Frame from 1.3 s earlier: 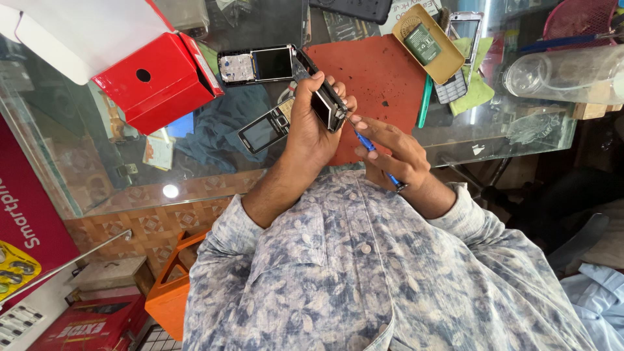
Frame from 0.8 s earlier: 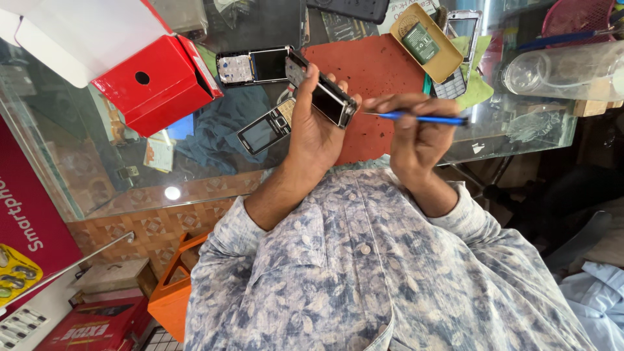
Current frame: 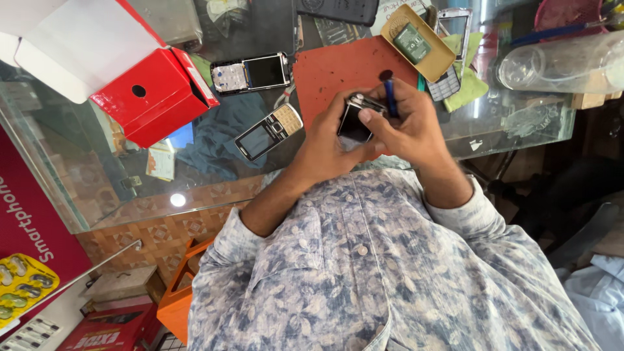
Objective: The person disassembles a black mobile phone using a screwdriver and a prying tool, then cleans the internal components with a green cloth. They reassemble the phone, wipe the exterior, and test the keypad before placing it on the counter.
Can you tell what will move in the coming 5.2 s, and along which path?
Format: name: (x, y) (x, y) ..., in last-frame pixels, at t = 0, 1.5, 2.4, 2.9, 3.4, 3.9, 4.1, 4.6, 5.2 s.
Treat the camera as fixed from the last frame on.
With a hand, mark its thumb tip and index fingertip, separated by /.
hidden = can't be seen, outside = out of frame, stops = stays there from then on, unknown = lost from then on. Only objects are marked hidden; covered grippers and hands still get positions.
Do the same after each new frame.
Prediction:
phone circuit board with screen and round speaker: (357, 125) (320, 138) (311, 132) (326, 129) (338, 119) stops
black phone housing frame with silver trim: (366, 107) (360, 130) (379, 67) (384, 56) (384, 58) (386, 57) (386, 57) (386, 57) (372, 63)
phone circuit board with screen and white keypad contacts: (250, 73) (250, 73) (250, 73) (250, 73) (250, 73) (250, 73) (273, 66) (301, 110) (327, 117)
black phone inner frame with round cutout: (252, 74) (252, 74) (252, 74) (252, 74) (252, 74) (252, 74) (282, 63) (305, 112) (332, 119)
blue screwdriver: (390, 95) (442, 84) (400, 51) (399, 47) (406, 30) (398, 54) stops
left hand: (379, 150)/(365, 98) (320, 108)/(362, 101) (303, 99)/(331, 91) (333, 97)/(333, 78) (341, 103)/(332, 74) (267, 94)/(277, 43) (275, 86)/(270, 38) (324, 114)/(307, 89) (349, 120)/(335, 88)
right hand: (368, 115)/(373, 105) (415, 90)/(417, 82) (389, 48)/(401, 45) (404, 57)/(408, 41) (406, 49)/(403, 40) (348, 131)/(354, 112) (330, 142)/(333, 100) (431, 68)/(439, 65) (399, 78)/(410, 69)

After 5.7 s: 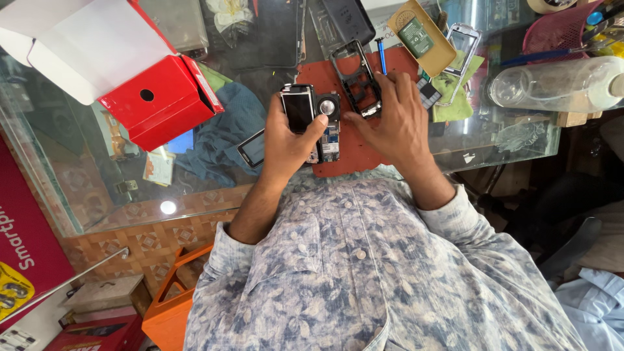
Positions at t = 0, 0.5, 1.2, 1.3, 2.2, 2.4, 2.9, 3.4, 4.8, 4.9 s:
black phone housing frame with silver trim: (356, 79) (392, 64) (271, 64) stops
phone circuit board with screen and white keypad contacts: (300, 121) (256, 121) (224, 154) (232, 151) (357, 127) (362, 125) (389, 123) (376, 131) (324, 138) (324, 138)
black phone inner frame with round cutout: (306, 123) (265, 122) (260, 147) (270, 144) (344, 136) (346, 135) (352, 136) (354, 138) (341, 139) (341, 139)
left hand: (324, 117)/(306, 99) (280, 112)/(263, 97) (285, 146)/(255, 120) (296, 146)/(262, 116) (358, 141)/(344, 105) (358, 140)/(345, 100) (364, 141)/(349, 111) (365, 145)/(347, 98) (352, 137)/(335, 111) (352, 137)/(335, 110)
right hand: (350, 114)/(379, 74) (374, 93)/(404, 66) (273, 100)/(280, 71) (292, 97)/(296, 77) (585, 62)/(589, 52) outside outside outside (357, 141)/(371, 137) (354, 140)/(369, 136)

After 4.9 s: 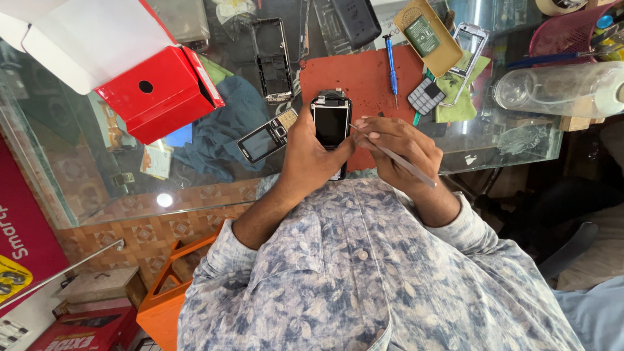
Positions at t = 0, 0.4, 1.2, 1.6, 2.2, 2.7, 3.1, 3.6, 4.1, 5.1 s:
black phone inner frame with round cutout: (343, 137) (344, 138) (344, 129) (347, 130) (348, 133) (353, 136) (357, 138) (356, 141) (357, 145) (358, 146)
metal prying tweezers: (394, 157) (406, 146) (404, 163) (409, 139) (407, 132) (427, 152) (406, 164) (414, 157) (431, 127) (423, 133)
left hand: (354, 136)/(338, 107) (358, 138)/(342, 111) (362, 144)/(328, 91) (360, 146)/(333, 86) (364, 150)/(342, 99) (366, 149)/(343, 100) (368, 146)/(342, 107) (367, 150)/(349, 116) (368, 158)/(358, 116) (339, 142)/(359, 103)
right hand: (357, 139)/(372, 135) (369, 133)/(382, 130) (362, 145)/(378, 141) (373, 138)/(384, 133) (378, 138)/(386, 133) (386, 136)/(404, 131) (368, 135)/(389, 137) (376, 128)/(388, 131) (390, 124)/(404, 121) (387, 121)/(398, 117)

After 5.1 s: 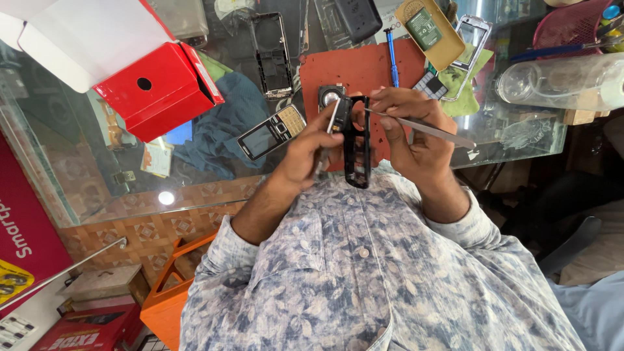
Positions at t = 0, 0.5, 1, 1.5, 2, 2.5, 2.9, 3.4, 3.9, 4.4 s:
phone circuit board with screen and round speaker: (330, 98) (330, 98) (330, 98) (330, 98) (330, 98) (330, 98) (330, 98) (330, 98) (329, 112) (341, 114)
phone circuit board with screen and white keypad contacts: (330, 133) (335, 123) (286, 112) (254, 107) (251, 108) (256, 108) stops
black phone inner frame with round cutout: (357, 142) (353, 123) (382, 97) (373, 106) (369, 95) (371, 94) (369, 96) (380, 97) (371, 99) (387, 86)
metal prying tweezers: (422, 128) (386, 118) (419, 95) (398, 94) (393, 89) (407, 90) (393, 92) (413, 91) (402, 94) (398, 111)
left hand: (337, 138)/(357, 99) (348, 134)/(334, 75) (304, 113)/(269, 65) (275, 107)/(233, 71) (291, 109)/(288, 80) (279, 113)/(239, 85) (282, 111)/(231, 87) (313, 118)/(287, 98) (336, 114)/(316, 82) (327, 98)/(335, 63)
right hand: (385, 116)/(397, 112) (357, 124)/(375, 123) (390, 97)/(399, 104) (382, 105)/(392, 109) (383, 98)/(393, 92) (398, 103)/(400, 103) (380, 108)/(390, 108) (393, 107)/(402, 109) (388, 106)/(400, 106) (391, 108)/(395, 83)

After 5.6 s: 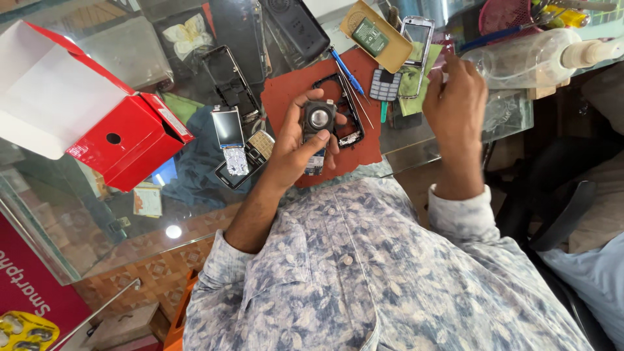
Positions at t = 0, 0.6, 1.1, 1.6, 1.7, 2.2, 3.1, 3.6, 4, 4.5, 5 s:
phone circuit board with screen and round speaker: (317, 137) (314, 136) (319, 137) (320, 148) (320, 141) (325, 152) (338, 165) (338, 170) (337, 170) (340, 171) (345, 179)
green cloth: (417, 88) (445, 66) (330, 109) (336, 114) (344, 111) (344, 133) (359, 151) (357, 144) (365, 164) (353, 144) (385, 166)
left hand: (326, 133)/(319, 91) (323, 132)/(320, 97) (329, 141)/(325, 107) (336, 147)/(335, 114) (335, 145)/(332, 114) (338, 152)/(333, 127) (348, 174)/(343, 146) (351, 179)/(343, 158) (346, 180)/(347, 158) (352, 178)/(346, 156) (356, 187)/(351, 165)
right hand: (440, 72)/(446, 53) (470, 62)/(474, 68) (334, 135)/(321, 120) (330, 145)/(330, 134) (340, 137)/(337, 129) (357, 128)/(350, 122) (364, 156)/(358, 148) (359, 163)/(358, 155) (367, 164)/(361, 154) (360, 176)/(360, 157) (371, 177)/(368, 165)

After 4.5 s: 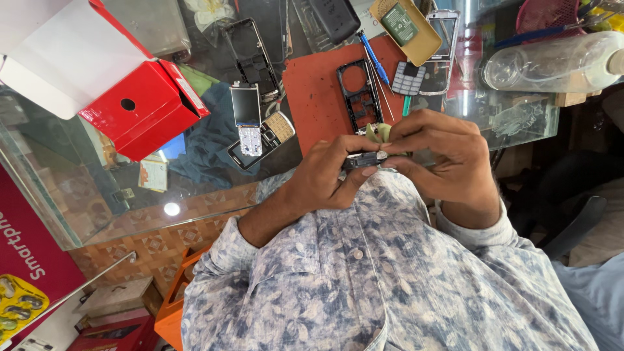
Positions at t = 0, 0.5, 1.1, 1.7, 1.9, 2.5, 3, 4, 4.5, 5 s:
phone circuit board with screen and round speaker: (364, 160) (368, 169) (361, 153) (359, 147) (347, 137) (350, 134) (350, 134) (368, 104) (373, 92) (369, 99)
black phone inner frame with round cutout: (361, 97) (361, 97) (361, 97) (361, 97) (361, 97) (361, 97) (361, 97) (361, 97) (358, 96) (345, 85)
green cloth: (380, 134) (411, 160) (394, 142) (387, 127) (386, 128) (395, 96) (377, 97) (449, 79) stops
left hand: (374, 169)/(371, 146) (377, 178)/(376, 155) (362, 172)/(371, 135) (371, 161)/(371, 112) (371, 148)/(349, 91) (356, 147)/(337, 81) (348, 149)/(341, 81) (327, 117)/(343, 71) (352, 83)/(340, 55) (347, 108)/(343, 68)
right hand: (384, 167)/(387, 147) (395, 169)/(393, 157) (396, 149)/(403, 131) (389, 140)/(383, 137) (407, 124)/(414, 114) (380, 127)/(382, 116) (370, 135)/(357, 111) (357, 118)/(375, 77) (376, 97)/(371, 73) (361, 114)/(374, 72)

